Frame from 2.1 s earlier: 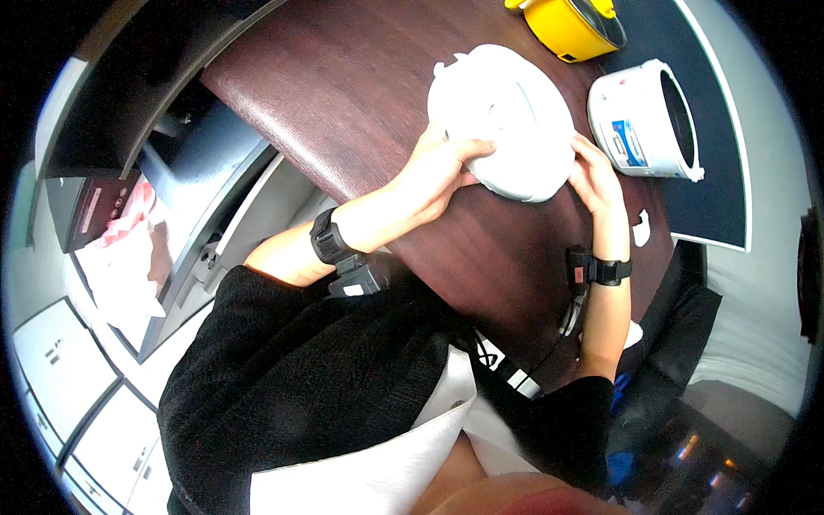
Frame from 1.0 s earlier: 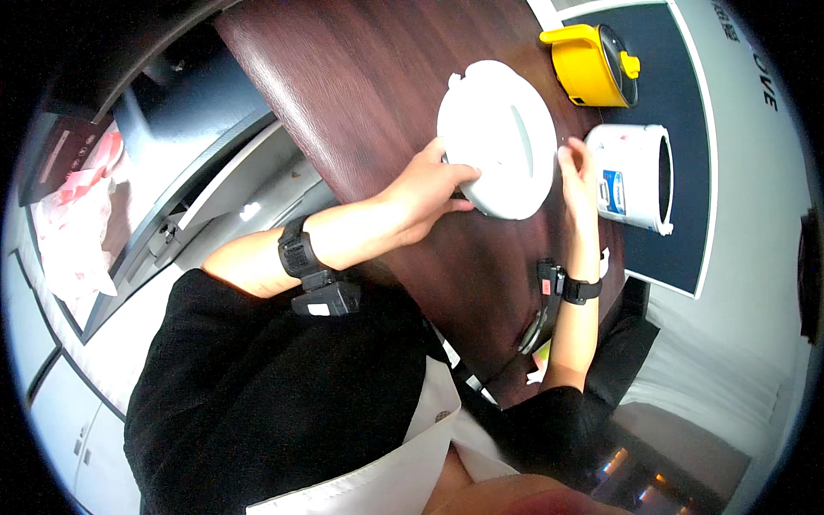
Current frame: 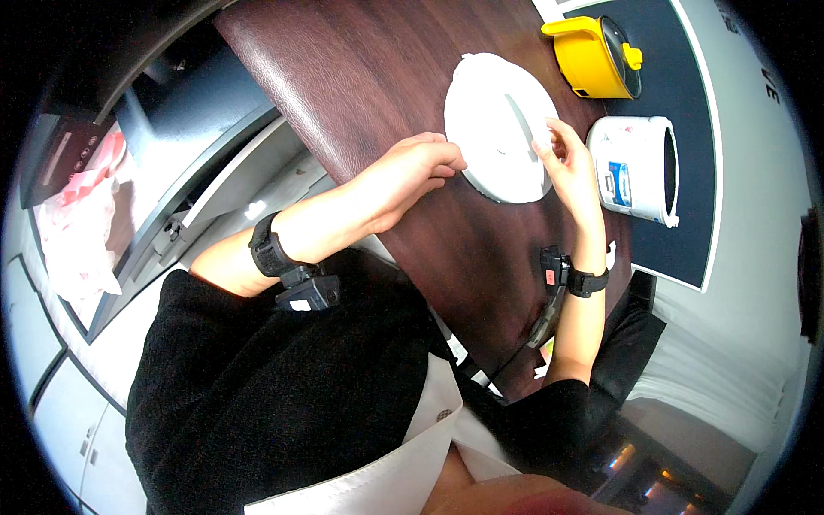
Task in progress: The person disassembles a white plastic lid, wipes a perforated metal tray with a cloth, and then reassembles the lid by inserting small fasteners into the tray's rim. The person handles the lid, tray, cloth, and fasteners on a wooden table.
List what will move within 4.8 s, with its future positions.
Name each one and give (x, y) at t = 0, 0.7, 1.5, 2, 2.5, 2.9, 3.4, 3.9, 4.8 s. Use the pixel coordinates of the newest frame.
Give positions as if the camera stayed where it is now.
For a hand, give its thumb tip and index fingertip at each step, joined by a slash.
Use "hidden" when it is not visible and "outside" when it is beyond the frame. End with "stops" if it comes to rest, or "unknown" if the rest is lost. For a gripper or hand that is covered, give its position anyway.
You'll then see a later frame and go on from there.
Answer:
white plastic lid with handle: (502, 127) (511, 137) (514, 138) (518, 141) (514, 136) (507, 132) (503, 124) (506, 121) (532, 98)
left hand: (462, 153)/(470, 152) (489, 138)/(486, 145) (469, 93)/(469, 104) (481, 81)/(467, 88) (489, 84)/(473, 88) (480, 78)/(467, 80) (465, 65)/(452, 71) (454, 52)/(447, 62) (492, 19)/(497, 34)
right hand: (534, 144)/(544, 123) (537, 161)/(547, 136) (540, 158)/(546, 131) (550, 153)/(557, 126) (565, 149)/(584, 148) (553, 150)/(536, 154) (551, 143)/(540, 152) (551, 146)/(538, 154) (587, 116)/(583, 110)

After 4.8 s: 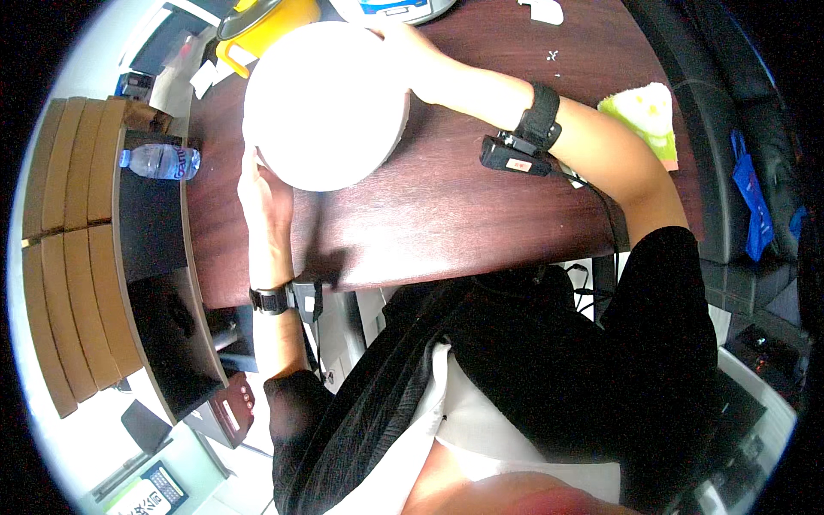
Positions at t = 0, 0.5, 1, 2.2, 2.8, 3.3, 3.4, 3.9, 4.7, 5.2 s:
white plastic lid with handle: (327, 106) (317, 121) (301, 120) (304, 112) (314, 121) (355, 93) (355, 95) (354, 102) (398, 65) (391, 100)
white plastic lid ring: hidden hidden hidden hidden (312, 135) (276, 134) (270, 137) (264, 137) (211, 201) (204, 215)
perforated metal tray: hidden hidden hidden hidden hidden (309, 115) (298, 128) (299, 125) (238, 145) (231, 151)
left hand: (247, 145)/(267, 127) (244, 143)/(263, 128) (215, 150)/(231, 127) (296, 122)/(290, 108) (272, 135)/(290, 91) (231, 136)/(251, 100) (230, 139)/(251, 108) (283, 134)/(270, 114) (194, 191)/(189, 182) (185, 206)/(179, 197)
right hand: (346, 54)/(350, 44) (351, 103)/(336, 81) (372, 124)/(353, 82) (341, 144)/(332, 108) (363, 112)/(359, 90) (371, 97)/(364, 71) (371, 99)/(363, 72) (369, 100)/(358, 73) (407, 40)/(414, 25) (345, 90)/(339, 71)

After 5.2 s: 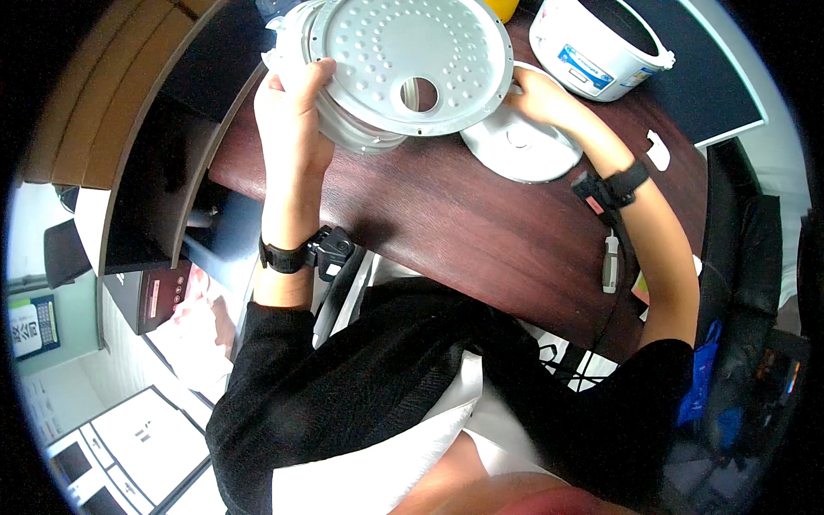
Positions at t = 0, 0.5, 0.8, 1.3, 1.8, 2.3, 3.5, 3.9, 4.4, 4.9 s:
white plastic lid with handle: (525, 131) (534, 127) (540, 124) (552, 118) (552, 118) (552, 118) (552, 118) (552, 118) (536, 111) (529, 106)
white plastic lid ring: (332, 88) (389, 81) (410, 88) (405, 71) (412, 70) (430, 82) (584, 221) (571, 214) (549, 208) (559, 220)
perforated metal tray: (415, 61) (473, 82) (478, 95) (470, 100) (470, 99) (451, 93) (578, 219) (565, 212) (544, 207) (552, 219)
left hand: (328, 63)/(320, 51) (385, 55)/(386, 40) (377, 56)/(406, 50) (419, 108)/(409, 72) (417, 134)/(400, 81) (368, 104)/(364, 82) (537, 179)/(527, 181) (519, 167)/(504, 171) (505, 167)/(480, 163) (507, 152)/(513, 123)
right hand: (496, 93)/(499, 75) (553, 87)/(533, 82) (548, 110)/(528, 102) (523, 113)/(507, 113) (519, 98)/(505, 96) (528, 100)/(510, 92) (622, 243)/(606, 247) (603, 236)/(602, 247) (581, 227)/(598, 253) (595, 237)/(612, 253)

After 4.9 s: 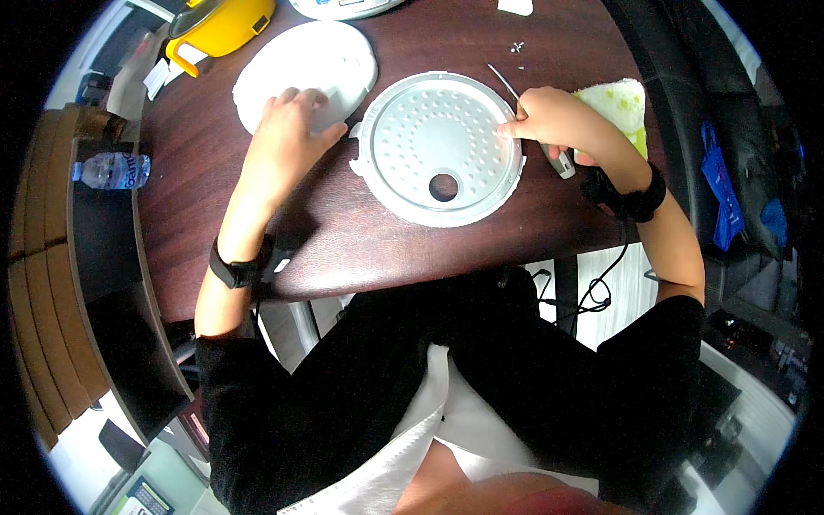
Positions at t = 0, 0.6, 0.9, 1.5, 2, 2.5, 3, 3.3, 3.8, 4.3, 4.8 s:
white plastic lid with handle: (306, 77) (275, 94) (255, 105) stops
perforated metal tray: (440, 148) (440, 149) (438, 149) (440, 149) (446, 152) (445, 151) (444, 153) (442, 153) (442, 151) (442, 147) (427, 136)
green and white cloth: (615, 111) (615, 111) (615, 111) (615, 111) (615, 111) (615, 111) (615, 111) (615, 111) (615, 111) (615, 111) (604, 123)
left hand: (335, 129)/(322, 96) (298, 132)/(283, 79) (284, 138)/(262, 93) (415, 88)/(410, 78) (422, 89)/(412, 82) (422, 91)/(413, 82) (420, 92)/(409, 83) (420, 93)/(409, 84) (447, 211)/(469, 147) (449, 221)/(463, 146) (429, 206)/(447, 133)
right hand: (499, 135)/(533, 137) (498, 132)/(533, 131) (498, 122)/(525, 123) (496, 108)/(514, 106) (494, 106)/(508, 101) (496, 107)/(511, 105) (491, 114)/(514, 119) (491, 118)/(515, 120) (484, 113)/(510, 114) (502, 111)/(524, 115) (600, 128)/(628, 99)

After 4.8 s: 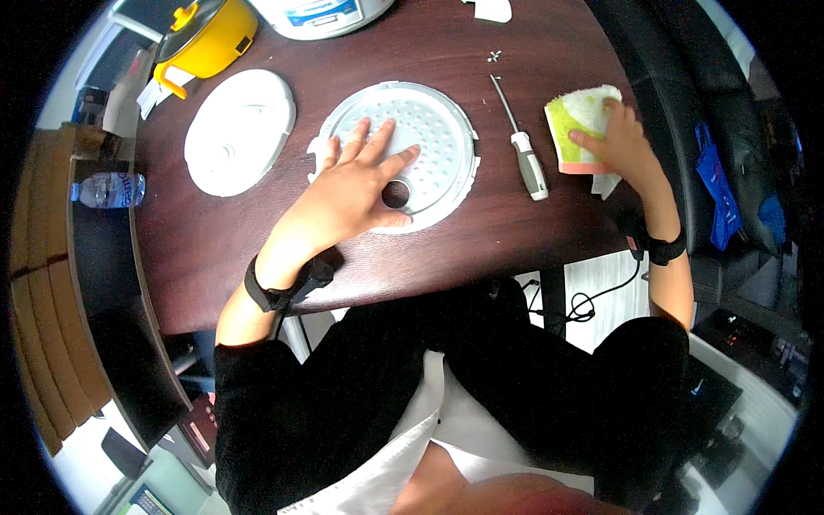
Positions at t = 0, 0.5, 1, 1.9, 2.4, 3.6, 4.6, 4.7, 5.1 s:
perforated metal tray: (398, 154) (390, 155) (392, 158) (386, 162) (382, 165) (375, 169) stops
green and white cloth: (583, 127) (474, 90) (406, 120) (414, 183) (371, 204) (364, 130) (436, 121) (455, 143) (427, 258)
left hand: (403, 223)/(417, 150) (405, 213)/(426, 165) (415, 210)/(425, 168) (363, 168)/(384, 150) (367, 116)/(350, 146) (377, 282)/(385, 222) (376, 271)/(386, 220) (374, 269)/(384, 218) (364, 260)/(384, 212)
right hand: (579, 132)/(608, 100) (500, 98)/(474, 63) (435, 117)/(407, 102) (437, 176)/(412, 159) (387, 189)/(360, 189) (388, 117)/(359, 108) (469, 115)/(439, 97) (484, 140)/(458, 118) (449, 254)/(443, 242)

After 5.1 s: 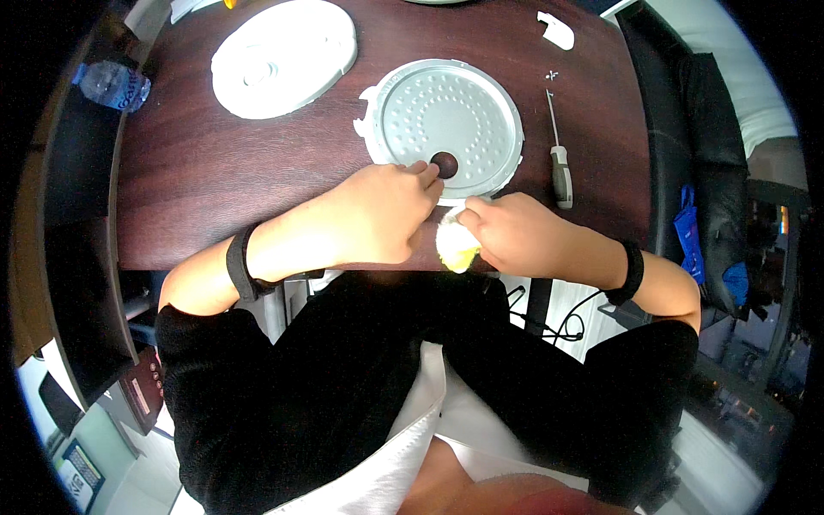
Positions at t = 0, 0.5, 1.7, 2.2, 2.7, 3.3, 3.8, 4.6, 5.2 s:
green and white cloth: (458, 239) (455, 107) (503, 189) (515, 121) (441, 212) (440, 238) (617, 140) (606, 156) (606, 156)
left hand: (401, 225)/(432, 182) (346, 169)/(399, 144) (393, 95)/(400, 87) (372, 107)/(401, 94) (369, 112)/(400, 96) (372, 112)/(402, 97) (383, 129)/(400, 94) (424, 194)/(467, 129) (426, 188)/(466, 128)
right hand: (482, 240)/(478, 228) (491, 116)/(456, 86) (528, 198)/(514, 184) (538, 126)/(511, 102) (474, 223)/(447, 198) (463, 238)/(437, 223) (626, 151)/(621, 123) (556, 100)/(560, 95) (559, 95)/(562, 92)

